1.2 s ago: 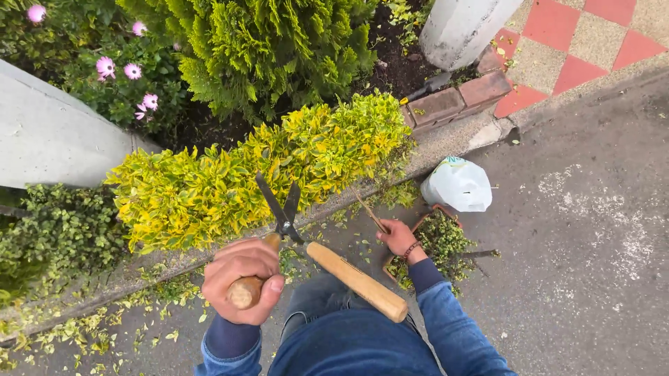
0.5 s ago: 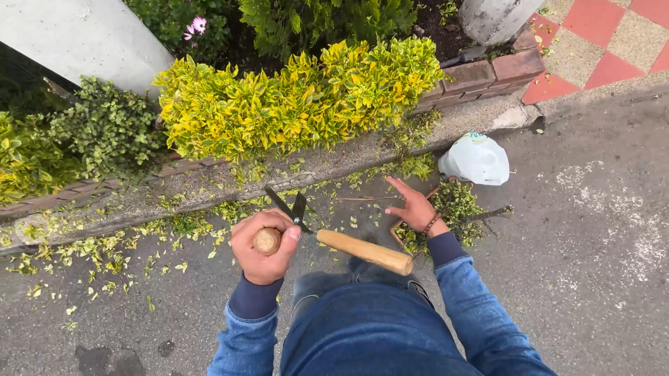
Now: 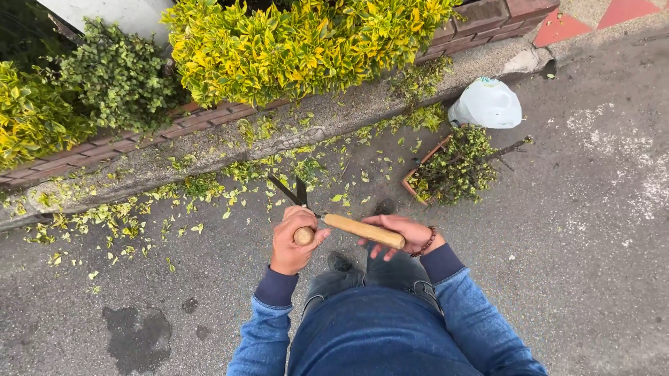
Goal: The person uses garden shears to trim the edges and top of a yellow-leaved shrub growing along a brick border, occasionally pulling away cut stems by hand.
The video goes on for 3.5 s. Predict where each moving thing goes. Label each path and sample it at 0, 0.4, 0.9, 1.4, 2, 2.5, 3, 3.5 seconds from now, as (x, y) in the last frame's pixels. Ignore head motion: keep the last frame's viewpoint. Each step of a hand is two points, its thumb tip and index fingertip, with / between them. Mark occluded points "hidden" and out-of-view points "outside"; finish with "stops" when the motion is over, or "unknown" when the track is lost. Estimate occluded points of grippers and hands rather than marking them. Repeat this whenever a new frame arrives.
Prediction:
wooden-handled garden shears: (310, 214) (341, 212) (417, 185) (547, 176) (628, 90) outside outside outside
left hand: (330, 226)/(313, 230) (339, 249)/(328, 249) (396, 250)/(385, 220) (541, 229)/(516, 209) (645, 139)/(610, 125) outside outside outside
right hand: (382, 215)/(359, 224) (387, 266)/(381, 234) (450, 273)/(457, 233) (588, 243)/(581, 211) (665, 151)/(654, 126) outside outside outside

